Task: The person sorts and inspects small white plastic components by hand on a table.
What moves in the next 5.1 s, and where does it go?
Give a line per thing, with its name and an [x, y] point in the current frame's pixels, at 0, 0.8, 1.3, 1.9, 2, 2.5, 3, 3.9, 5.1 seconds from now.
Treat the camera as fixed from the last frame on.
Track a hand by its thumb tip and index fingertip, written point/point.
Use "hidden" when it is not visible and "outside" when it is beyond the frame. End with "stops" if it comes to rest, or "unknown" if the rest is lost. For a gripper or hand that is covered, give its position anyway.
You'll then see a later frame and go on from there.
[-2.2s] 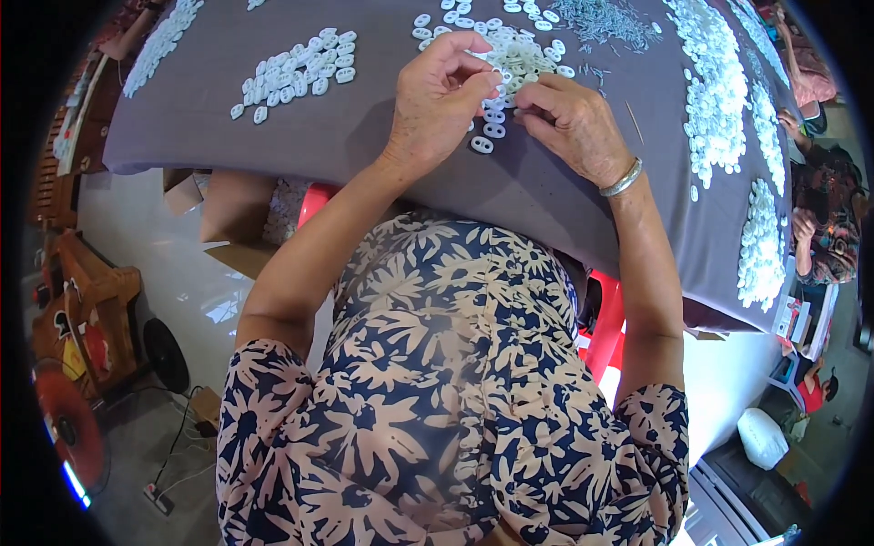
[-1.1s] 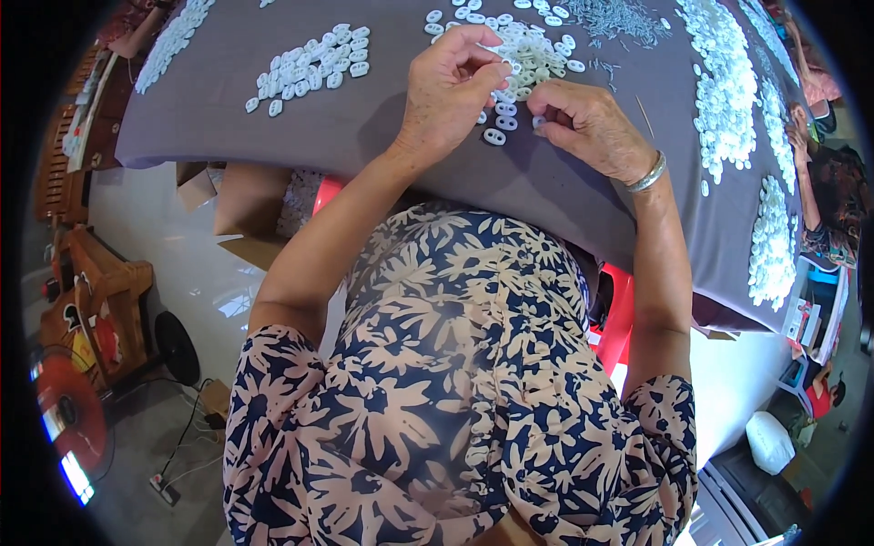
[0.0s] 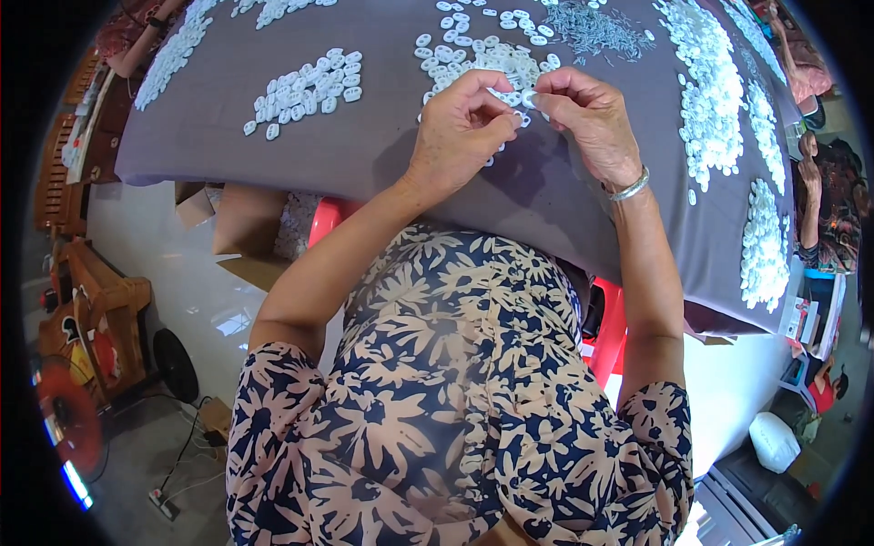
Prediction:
white oval two-hole plastic cap: [529, 98] [527, 100] [522, 104] [521, 103] [522, 104] [522, 109] [522, 117] [513, 112] hidden
left hand: [517, 121]/[510, 93] [517, 120]/[512, 91] [516, 118]/[512, 87] [512, 113]/[509, 84] [512, 114]/[512, 87] [516, 114]/[520, 92] [515, 116]/[520, 100] [514, 125]/[525, 104] [374, 42]/[372, 35]
right hand: [539, 99]/[535, 91] [537, 103]/[532, 94] [533, 109]/[524, 99] [521, 126]/[521, 96] [522, 125]/[522, 95] [523, 122]/[521, 98] [511, 133]/[522, 107] [505, 138]/[523, 127] [506, 139]/[496, 124]

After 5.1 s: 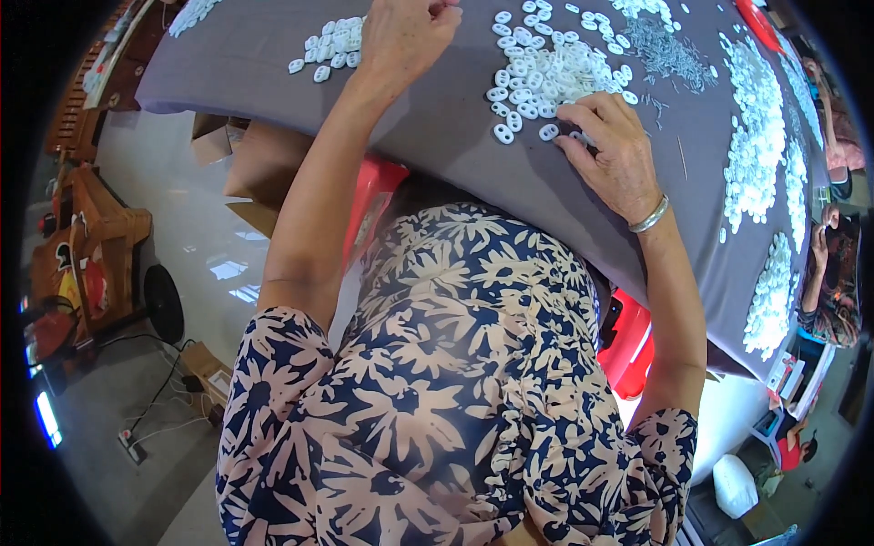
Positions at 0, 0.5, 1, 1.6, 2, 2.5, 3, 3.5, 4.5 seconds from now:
white oval plastic base: hidden hidden [579, 81] [572, 89] [570, 85] [561, 84] [575, 111] [583, 120] [579, 104]
small metal pin: hidden hidden hidden hidden hidden hidden hidden [654, 119] [579, 95]
left hand: [455, 5]/outside [507, 29]/[512, 21] [570, 81]/[568, 43] [560, 94]/[571, 66] [564, 90]/[568, 61] [557, 90]/[562, 57] [571, 112]/[578, 81] [581, 122]/[589, 90] [574, 106]/[578, 68]
right hand: [567, 136]/[563, 119] [504, 104]/[506, 93] [587, 80]/[581, 75] [581, 89]/[575, 88] [581, 87]/[574, 83] [579, 85]/[575, 82] [656, 135]/[658, 132] [660, 123]/[659, 125] [589, 88]/[578, 84]

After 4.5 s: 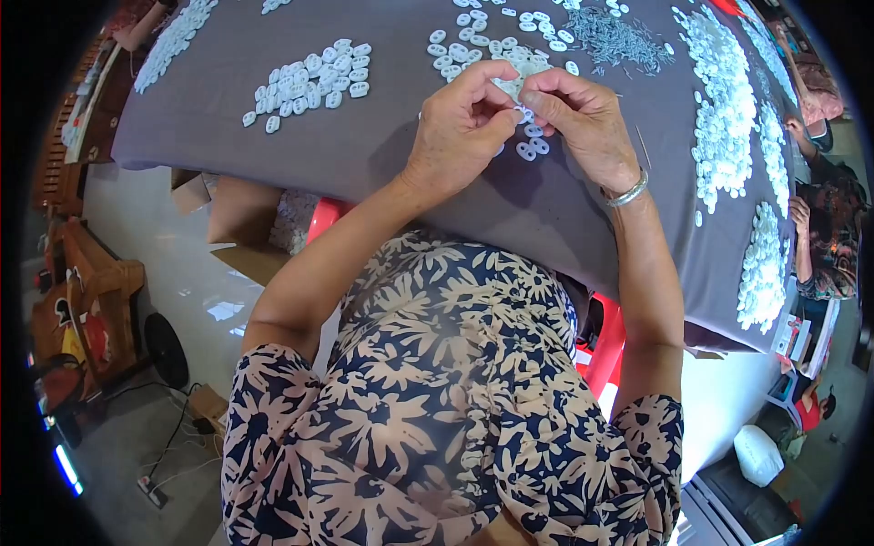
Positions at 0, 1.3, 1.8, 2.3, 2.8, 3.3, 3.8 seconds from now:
white oval plastic base: [522, 113] [495, 86] [491, 83] [495, 82] [497, 85] [497, 86] [504, 92]
left hand: [517, 116]/[515, 76] [490, 91]/[490, 55] [489, 86]/[488, 55] [488, 84]/[490, 52] [489, 85]/[492, 55] [490, 87]/[492, 56] [501, 98]/[500, 67]
right hand: [529, 95]/[519, 92] [557, 129]/[555, 126] [547, 135]/[546, 125] [523, 120]/[519, 109] [520, 124]/[516, 114] [526, 139]/[525, 128] [527, 150]/[527, 136]

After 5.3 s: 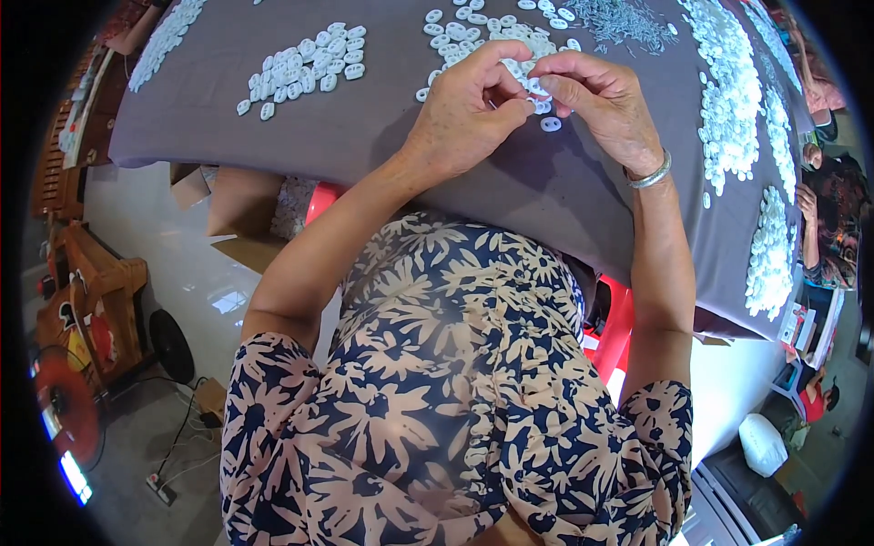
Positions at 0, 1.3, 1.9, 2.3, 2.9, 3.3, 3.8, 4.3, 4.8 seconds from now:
white oval two-hole plastic cap: [538, 86] [530, 90] [526, 113] hidden hidden hidden hidden hidden hidden
left hand: [530, 109]/[533, 60] [521, 95]/[519, 60] [522, 103]/[541, 76] [446, 39]/[459, 28] [357, 14]/[360, 1] [469, 56]/[473, 42] [494, 78]/[502, 60] [513, 87]/[513, 42] [510, 83]/[511, 41]
right hand: [547, 82]/[532, 74] [520, 109]/[526, 76] [510, 121]/[536, 112] [537, 84]/[550, 81] [540, 97]/[536, 88] [521, 105]/[518, 93] [530, 91]/[525, 82] [530, 77]/[523, 72] [529, 77]/[518, 76]

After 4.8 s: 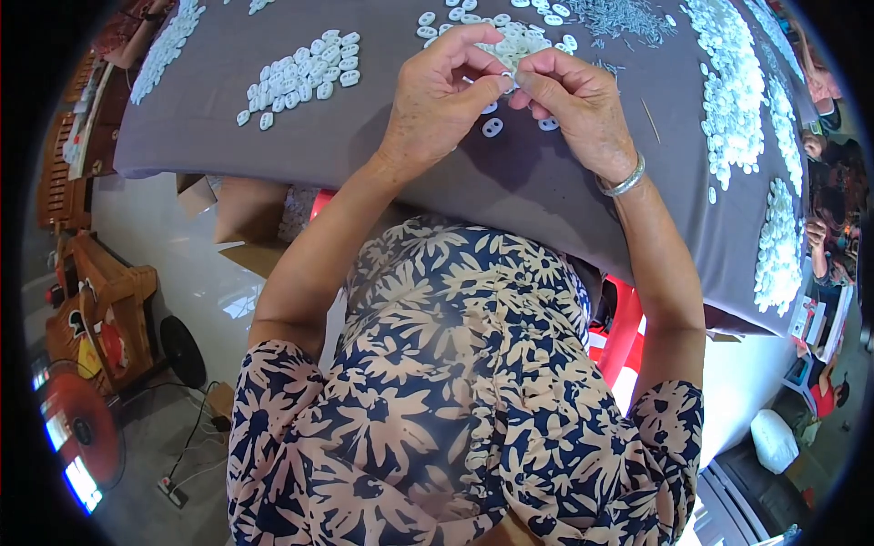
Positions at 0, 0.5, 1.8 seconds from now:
right hand: [523, 75]/[512, 76] [540, 65]/[530, 61] [533, 57]/[525, 59]

